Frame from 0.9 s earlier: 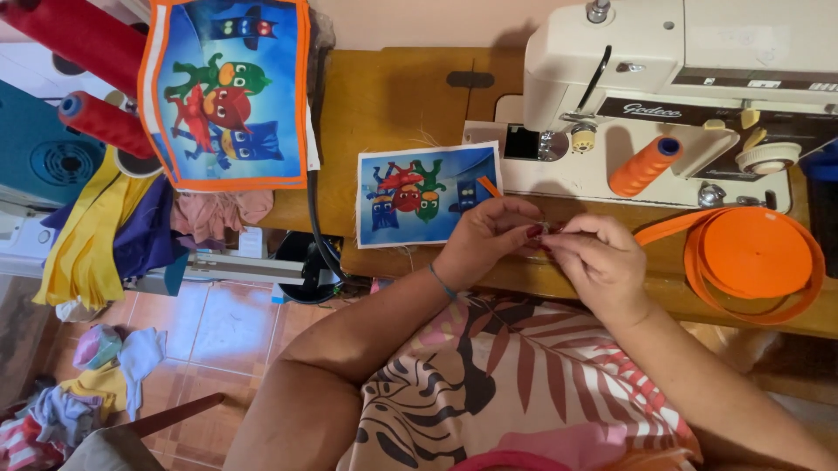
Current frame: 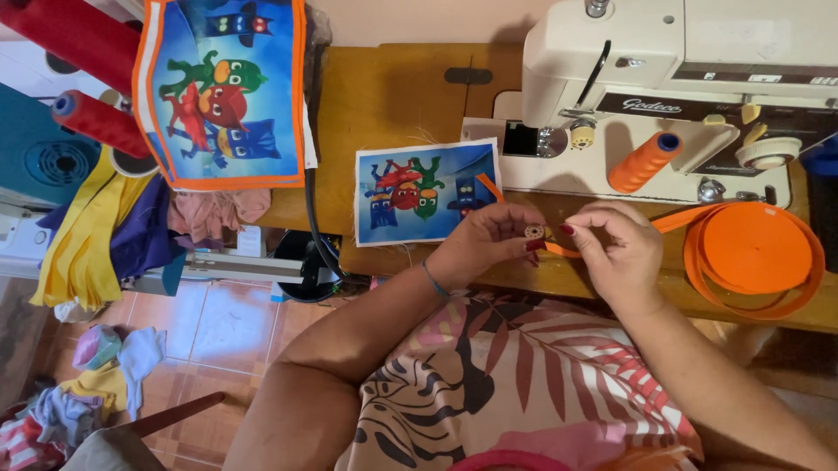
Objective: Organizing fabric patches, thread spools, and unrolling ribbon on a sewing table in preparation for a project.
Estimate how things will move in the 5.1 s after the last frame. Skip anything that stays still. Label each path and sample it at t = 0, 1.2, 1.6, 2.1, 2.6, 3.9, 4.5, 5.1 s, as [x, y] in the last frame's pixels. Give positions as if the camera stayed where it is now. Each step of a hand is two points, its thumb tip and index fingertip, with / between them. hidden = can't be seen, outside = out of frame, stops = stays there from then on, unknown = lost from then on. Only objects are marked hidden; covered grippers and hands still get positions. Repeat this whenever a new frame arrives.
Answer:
small metal bobbin case: [534, 233] [533, 226] [544, 233] [550, 249] [555, 252] hidden hidden hidden
left hand: [537, 247]/[543, 220] [530, 237]/[530, 213] [539, 245]/[540, 220] [549, 263]/[545, 252] [550, 261]/[548, 241] [524, 140]/[513, 134] [532, 124]/[520, 132] [521, 135]/[519, 145]
right hand: [570, 223]/[573, 224] [551, 236]/[560, 218] [546, 238]/[552, 224] [550, 244]/[548, 238] [558, 247]/[554, 245] [697, 220]/[697, 210] [802, 207]/[798, 213] [786, 209]/[782, 213]

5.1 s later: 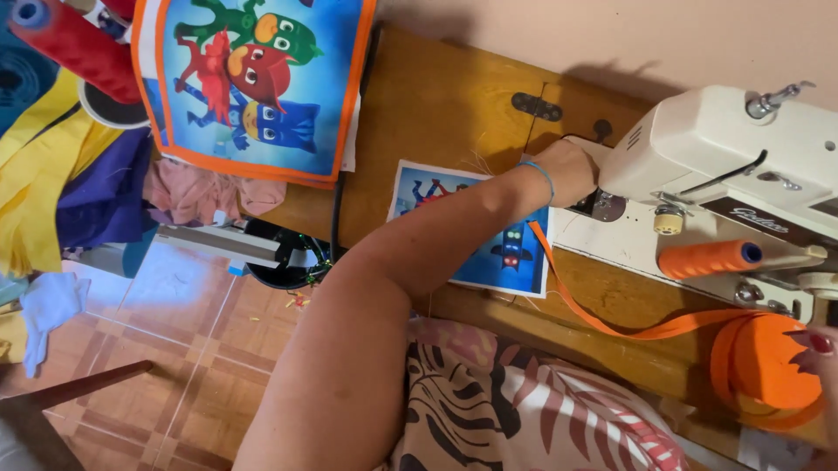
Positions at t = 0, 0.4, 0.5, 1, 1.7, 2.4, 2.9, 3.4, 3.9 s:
orange thread spool: [707, 258] [707, 258] [707, 258] [707, 258] [707, 258] [707, 258] [707, 258] [704, 250] [687, 289]
left hand: [574, 183]/[570, 192] [576, 183]/[576, 193] [582, 188]/[579, 194] [577, 183]/[584, 202] [555, 182]/[566, 194] [586, 180]/[579, 193] [591, 184]/[562, 172] [588, 232]/[576, 218] [667, 303]/[686, 274]
right hand: [810, 324]/[796, 321] [711, 300]/[708, 289] [694, 298]/[691, 285] [579, 283]/[576, 259] [575, 290]/[574, 256] [578, 289]/[579, 255] [636, 298]/[635, 288] [686, 260]/[727, 245] [672, 310]/[700, 268]

